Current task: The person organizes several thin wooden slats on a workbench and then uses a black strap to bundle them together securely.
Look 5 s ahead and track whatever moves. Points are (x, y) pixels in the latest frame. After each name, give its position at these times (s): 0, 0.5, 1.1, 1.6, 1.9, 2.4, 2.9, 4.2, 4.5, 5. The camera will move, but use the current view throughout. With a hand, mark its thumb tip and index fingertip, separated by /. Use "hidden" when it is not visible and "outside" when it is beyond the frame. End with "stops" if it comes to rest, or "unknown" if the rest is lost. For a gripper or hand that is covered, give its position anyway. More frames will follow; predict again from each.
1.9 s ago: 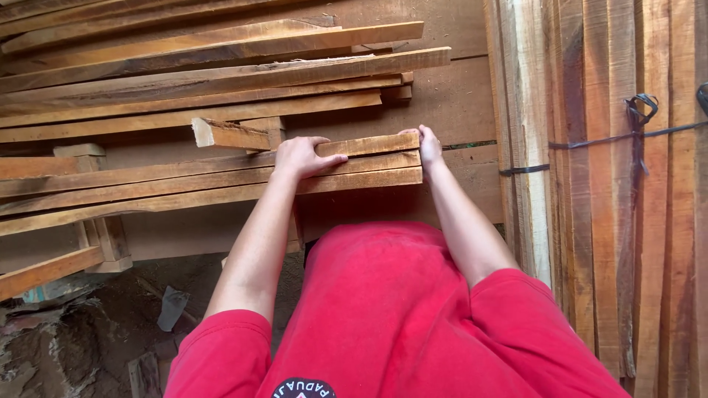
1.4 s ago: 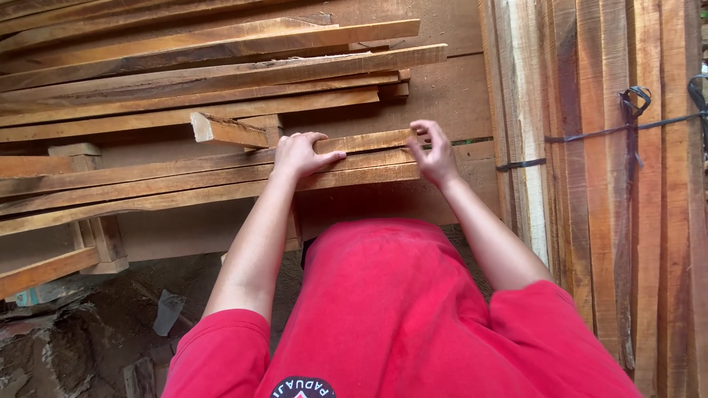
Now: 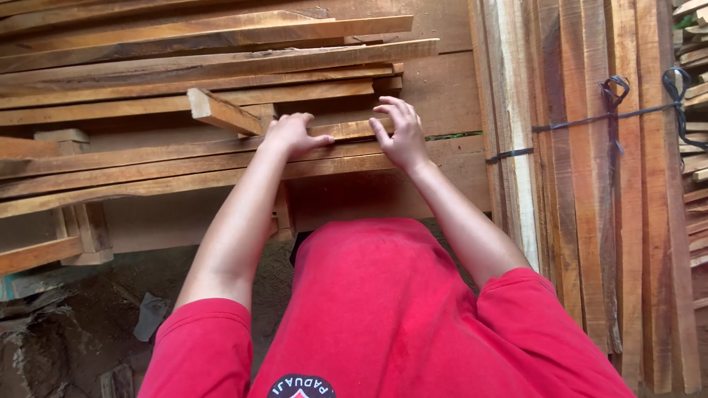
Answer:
bundle of thin wooden slats: (166, 171) (157, 171) (157, 171) (149, 172) (157, 171) (159, 168) (149, 164) (151, 165) (166, 168) (166, 167)
left hand: (330, 139)/(312, 120) (280, 161)/(273, 137) (195, 195)/(181, 145) (202, 195)/(181, 146) (179, 205)/(142, 148) (148, 198)/(130, 148) (116, 204)/(123, 205) (154, 197)/(117, 148) (151, 192)/(142, 145) (153, 191)/(145, 142)
right hand: (372, 121)/(374, 111) (303, 185)/(305, 125) (306, 186)/(304, 129) (278, 163)/(293, 136) (168, 193)/(185, 162) (189, 197)/(173, 142) (211, 188)/(238, 186) (183, 196)/(175, 141) (203, 196)/(182, 142) (200, 195)/(179, 140)

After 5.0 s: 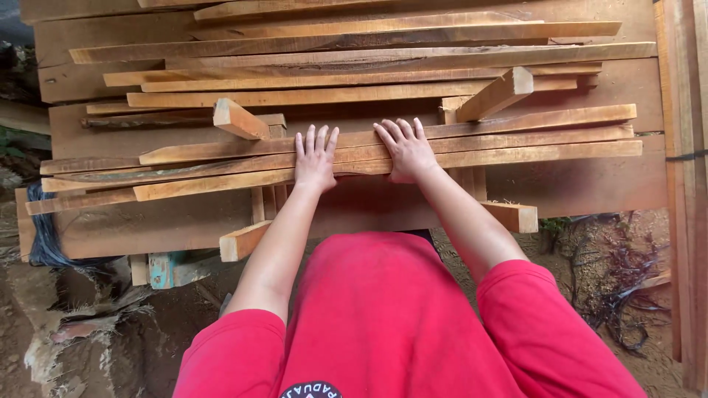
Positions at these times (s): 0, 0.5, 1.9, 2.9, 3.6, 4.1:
left hand: (326, 179)/(333, 129) (315, 185)/(328, 141) (317, 182)/(314, 131) (339, 187)/(314, 149) (288, 174)/(286, 144) (280, 175)/(283, 149)
right hand: (392, 181)/(380, 125) (396, 177)/(383, 130) (393, 178)/(391, 123) (376, 189)/(381, 141) (341, 174)/(351, 138) (339, 175)/(351, 138)

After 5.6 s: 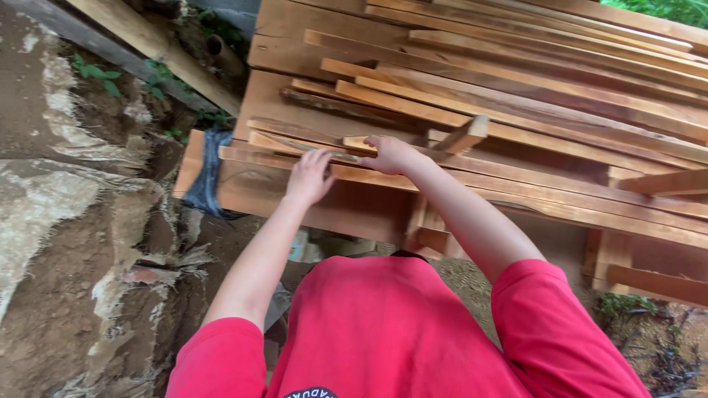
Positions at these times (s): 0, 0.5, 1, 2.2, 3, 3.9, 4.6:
bundle of thin wooden slats: (492, 186) (490, 176) (499, 172) (510, 185) stops
black plastic strap: hidden hidden (224, 173) (376, 104) (428, 158) (439, 175) (413, 222)
left hand: (334, 178)/(331, 155) (246, 172)/(245, 167) (230, 184)/(227, 183) (362, 187)/(361, 185) (359, 181)/(387, 168) (372, 172)/(388, 167) (385, 205)/(386, 195)
right hand: (360, 162)/(366, 144) (336, 160)/(348, 131) (340, 161)/(353, 133) (362, 103)/(370, 104) (392, 122)/(409, 137) (395, 127)/(413, 141) (429, 171)/(429, 148)

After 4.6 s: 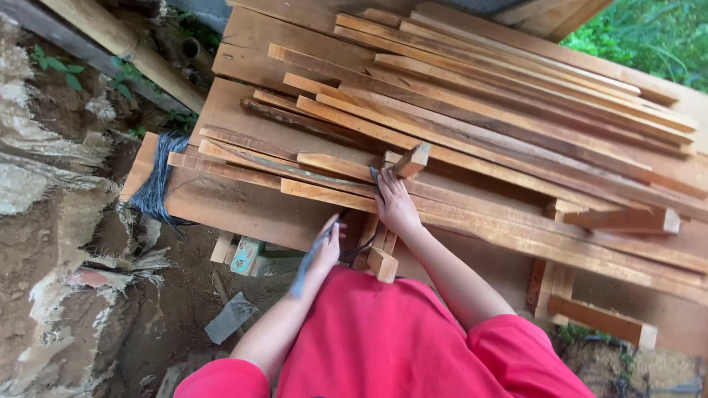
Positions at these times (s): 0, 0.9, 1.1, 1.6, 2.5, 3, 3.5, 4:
black plastic strap: (360, 245) (360, 226) (403, 225) (384, 198) (352, 152) (355, 176) (359, 183) (359, 180)
left hand: (335, 226)/(338, 216) (345, 215)/(346, 218) (357, 196)/(358, 194) (357, 186)/(367, 169) (351, 186)/(360, 199) (365, 147)/(363, 159) (379, 136)/(372, 143) (363, 155)/(355, 164)
right hand: (376, 196)/(378, 174) (383, 193)/(380, 201) (374, 170)/(372, 187) (353, 175)/(359, 194) (360, 160)/(361, 162) (364, 165)/(360, 164) (362, 169)/(359, 171) (362, 160)/(365, 173)

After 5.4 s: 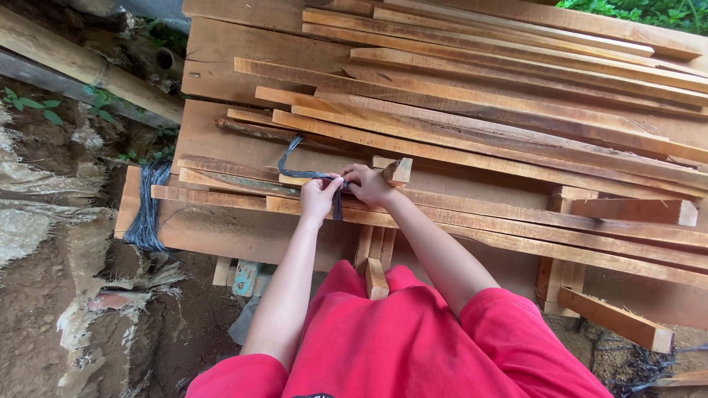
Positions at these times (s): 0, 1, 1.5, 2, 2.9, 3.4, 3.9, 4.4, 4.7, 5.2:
black plastic strap: (337, 191) (343, 193) (349, 183) (346, 192) (341, 191) (341, 180) (340, 186) (341, 193) (347, 202) (340, 197)
left hand: (342, 180)/(342, 177) (348, 195)/(350, 204) (351, 187)/(353, 200) (345, 193)/(351, 200) (335, 143)/(343, 158) (341, 176)/(349, 188) (360, 198)/(356, 203) stops
right hand: (348, 188)/(343, 186) (353, 158)/(350, 164) (357, 172)/(359, 172) (354, 179)/(354, 183) (350, 171)/(352, 173) (355, 165)/(356, 167) (347, 145)/(350, 154) (343, 169)/(347, 176) (343, 174)/(345, 175) (343, 168)/(345, 172)

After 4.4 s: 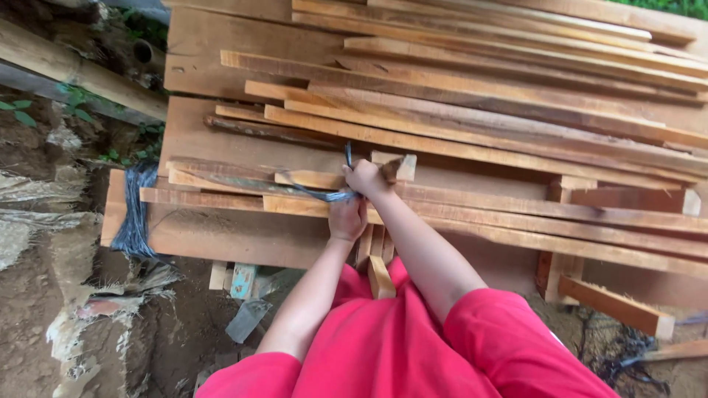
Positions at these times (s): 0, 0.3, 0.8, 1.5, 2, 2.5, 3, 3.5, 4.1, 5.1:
black plastic strap: (345, 195) (351, 204) (344, 199) (342, 188) (337, 187) (339, 188) (341, 187) (338, 184) (340, 187) (341, 177)
left hand: (365, 198)/(361, 205) (366, 200)/(363, 203) (364, 197)/(361, 207) (335, 152)/(343, 173) (346, 191)/(354, 199) (348, 192)/(355, 202) (350, 194)/(355, 203) (345, 193)/(352, 200) (345, 193)/(352, 202) (331, 150)/(337, 158)
right hand: (346, 170)/(350, 177) (345, 174)/(347, 175) (345, 168)/(347, 173) (351, 170)/(348, 174) (341, 158)/(342, 168) (339, 159)/(339, 169) (344, 174)/(345, 180) (342, 172)/(346, 172) (345, 165)/(342, 171) (345, 156)/(351, 151)

